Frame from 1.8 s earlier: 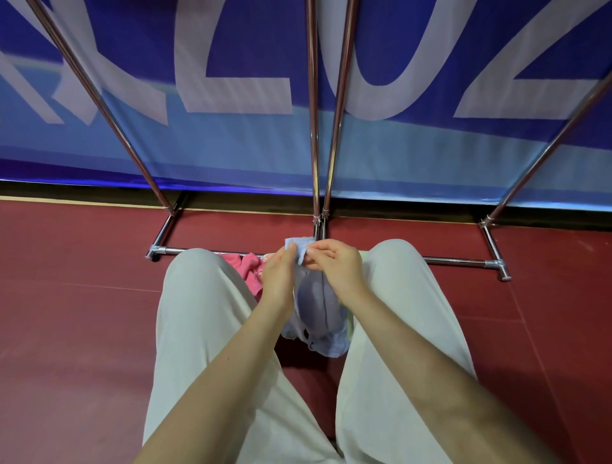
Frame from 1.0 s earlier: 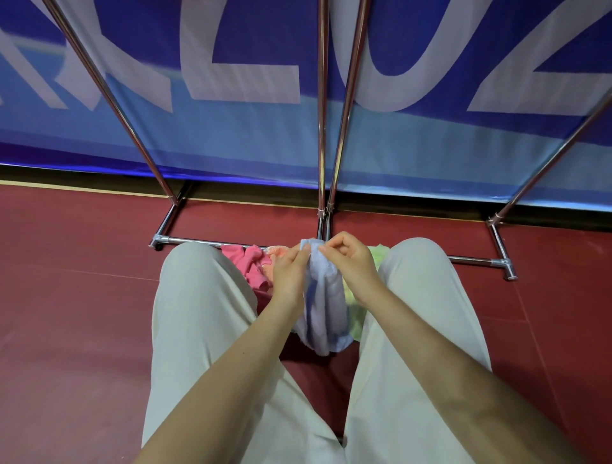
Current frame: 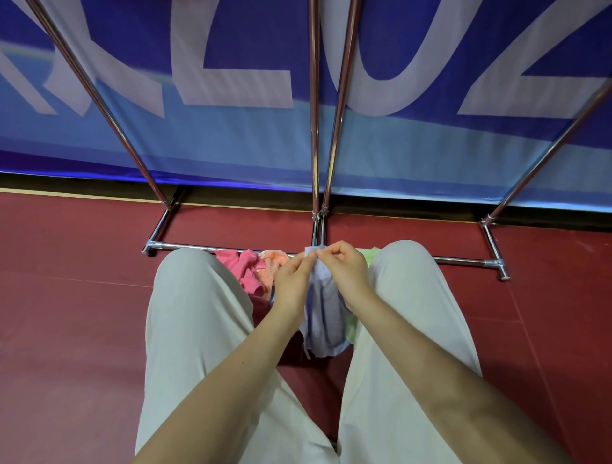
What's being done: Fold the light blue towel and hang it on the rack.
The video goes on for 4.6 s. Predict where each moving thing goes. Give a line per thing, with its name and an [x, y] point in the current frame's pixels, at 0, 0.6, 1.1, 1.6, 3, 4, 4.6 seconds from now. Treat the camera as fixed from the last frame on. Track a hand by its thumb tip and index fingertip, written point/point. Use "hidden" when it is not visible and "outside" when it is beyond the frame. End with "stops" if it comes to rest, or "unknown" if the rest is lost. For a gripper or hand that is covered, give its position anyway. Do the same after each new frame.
light blue towel: [323, 301] [284, 293] [261, 302] [268, 291] [297, 285] [317, 269] [314, 292]
left hand: [311, 255]/[320, 261] [246, 235]/[258, 240] [195, 236]/[209, 231] [195, 235]/[208, 238] [200, 253]/[213, 257] [218, 234]/[231, 239] [237, 254]/[244, 270]
right hand: [320, 250]/[321, 256] [302, 291]/[322, 297] [303, 315]/[328, 319] [322, 280]/[335, 274] [368, 239]/[372, 242] [396, 225]/[396, 233] [370, 245]/[370, 244]

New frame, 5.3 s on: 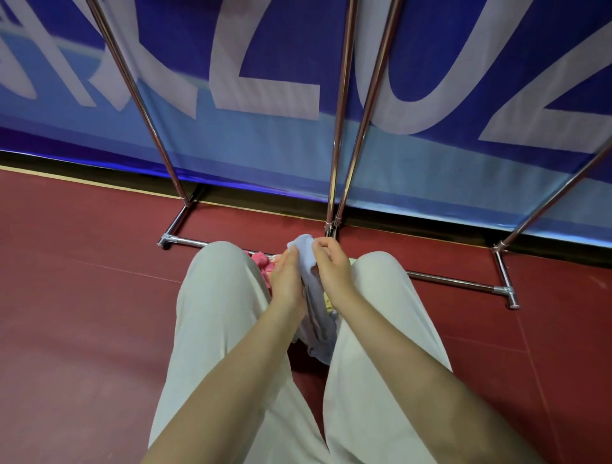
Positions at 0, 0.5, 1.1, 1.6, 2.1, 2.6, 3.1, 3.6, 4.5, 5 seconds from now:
light blue towel: [312, 292] [313, 288] [317, 293] [328, 296] [316, 292] [314, 317] [318, 290] [319, 296] [326, 287] [318, 276]
left hand: [295, 251]/[308, 250] [303, 248]/[310, 254] [304, 245]/[313, 237] [322, 249]/[337, 254] [302, 246]/[311, 257] [317, 258]/[317, 263] [308, 256]/[311, 271] [302, 247]/[299, 264] [291, 244]/[296, 255] [304, 248]/[316, 246]
right hand: [316, 246]/[310, 246] [317, 250]/[311, 236] [321, 252]/[322, 256] [332, 247]/[332, 253] [323, 270]/[328, 276] [336, 276]/[346, 286] [342, 271]/[343, 261] [346, 264]/[350, 269] [355, 243]/[362, 256] [312, 248]/[318, 252]

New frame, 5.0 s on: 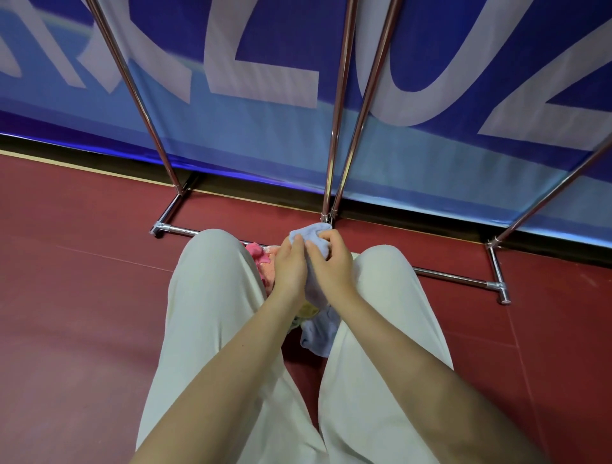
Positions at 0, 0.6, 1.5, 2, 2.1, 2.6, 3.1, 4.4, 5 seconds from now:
light blue towel: [313, 268] [316, 288] [324, 291] [295, 258] [289, 265] [270, 257] [301, 240] outside outside
left hand: [299, 239]/[311, 238] [295, 244]/[308, 250] [316, 239]/[326, 242] [285, 222]/[295, 218] [274, 218]/[283, 214] [214, 213]/[224, 208] [232, 192]/[241, 195] outside outside
right hand: [307, 239]/[313, 243] [320, 242]/[315, 232] [339, 248]/[340, 259] [299, 274]/[305, 270] [296, 273]/[300, 275] [295, 258]/[298, 269] [321, 234]/[321, 243] outside outside

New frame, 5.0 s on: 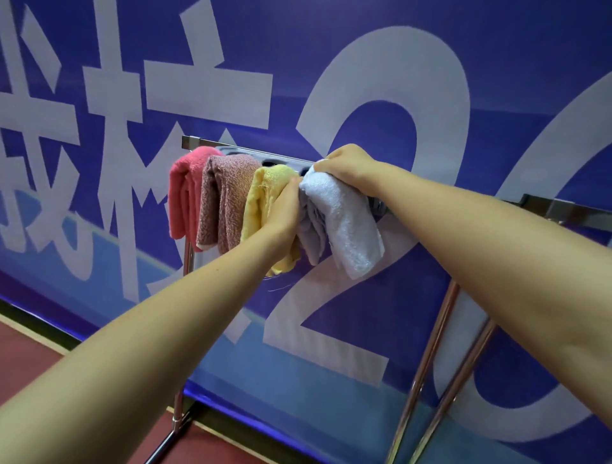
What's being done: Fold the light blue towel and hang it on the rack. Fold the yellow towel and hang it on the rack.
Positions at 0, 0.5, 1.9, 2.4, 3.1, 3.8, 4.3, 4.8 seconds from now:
light blue towel: [337, 220] [323, 235] hidden hidden hidden hidden hidden hidden
left hand: [302, 178]/[322, 196] [306, 182]/[326, 211] outside outside outside outside outside outside
right hand: [315, 168]/[322, 179] [339, 175]/[340, 194] outside outside outside outside outside outside

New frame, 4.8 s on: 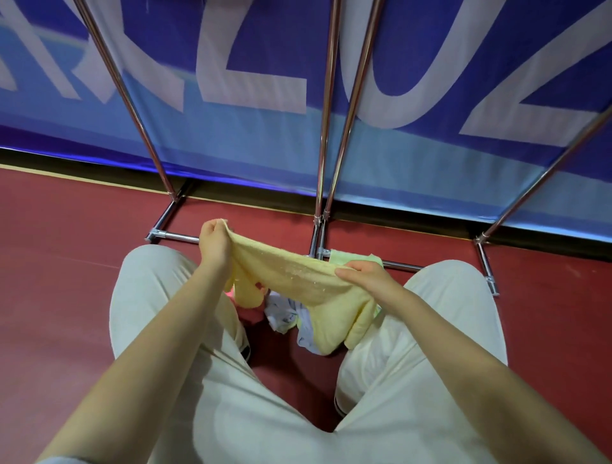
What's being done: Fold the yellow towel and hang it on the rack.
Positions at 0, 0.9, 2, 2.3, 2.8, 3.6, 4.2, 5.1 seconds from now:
yellow towel: [301, 285] [311, 286] [310, 288] [309, 292] [288, 301] [318, 287] [320, 275] [312, 273]
left hand: [222, 226]/[229, 224] [310, 244]/[313, 250] [257, 235]/[265, 241] [281, 251]/[291, 249] [286, 244]/[290, 243] [292, 255]/[279, 264] [275, 238]/[278, 244] [289, 223]/[303, 225]
right hand: [334, 270]/[343, 282] [324, 241]/[320, 243] [366, 244]/[365, 260] [333, 256]/[334, 253] [296, 252]/[300, 262] [375, 239]/[368, 247] [374, 248]/[366, 251] [308, 233]/[305, 225]

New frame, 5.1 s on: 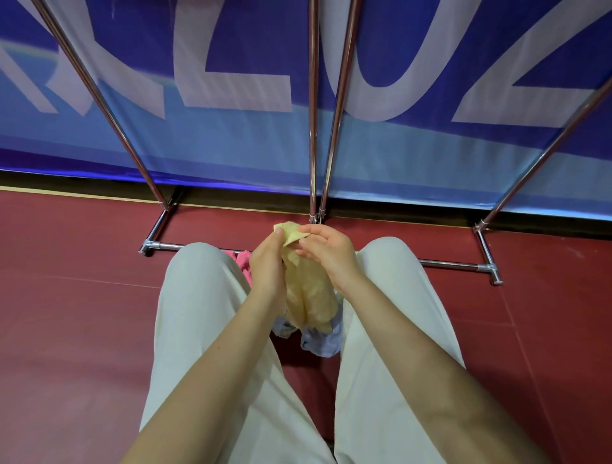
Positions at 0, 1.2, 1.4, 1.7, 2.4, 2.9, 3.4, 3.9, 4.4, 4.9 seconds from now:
yellow towel: [308, 282] [315, 289] [316, 289] [317, 291] [285, 293] [273, 292] [276, 286] [277, 290] [282, 276] [300, 291]
left hand: [281, 231]/[296, 232] [302, 242]/[312, 245] [306, 245]/[315, 255] [310, 243]/[320, 245] [254, 228]/[267, 230] [204, 232]/[216, 227] [227, 231]/[240, 232] [227, 230]/[239, 230] [199, 237]/[207, 251] [212, 240]/[224, 253]
right hand: [302, 240]/[298, 232] [313, 234]/[315, 242] [319, 233]/[320, 242] [317, 235]/[318, 245] [299, 303]/[307, 301] [322, 293]/[332, 289] [332, 302]/[337, 296] [335, 295]/[345, 295] [350, 252]/[350, 251] [372, 239]/[378, 243]

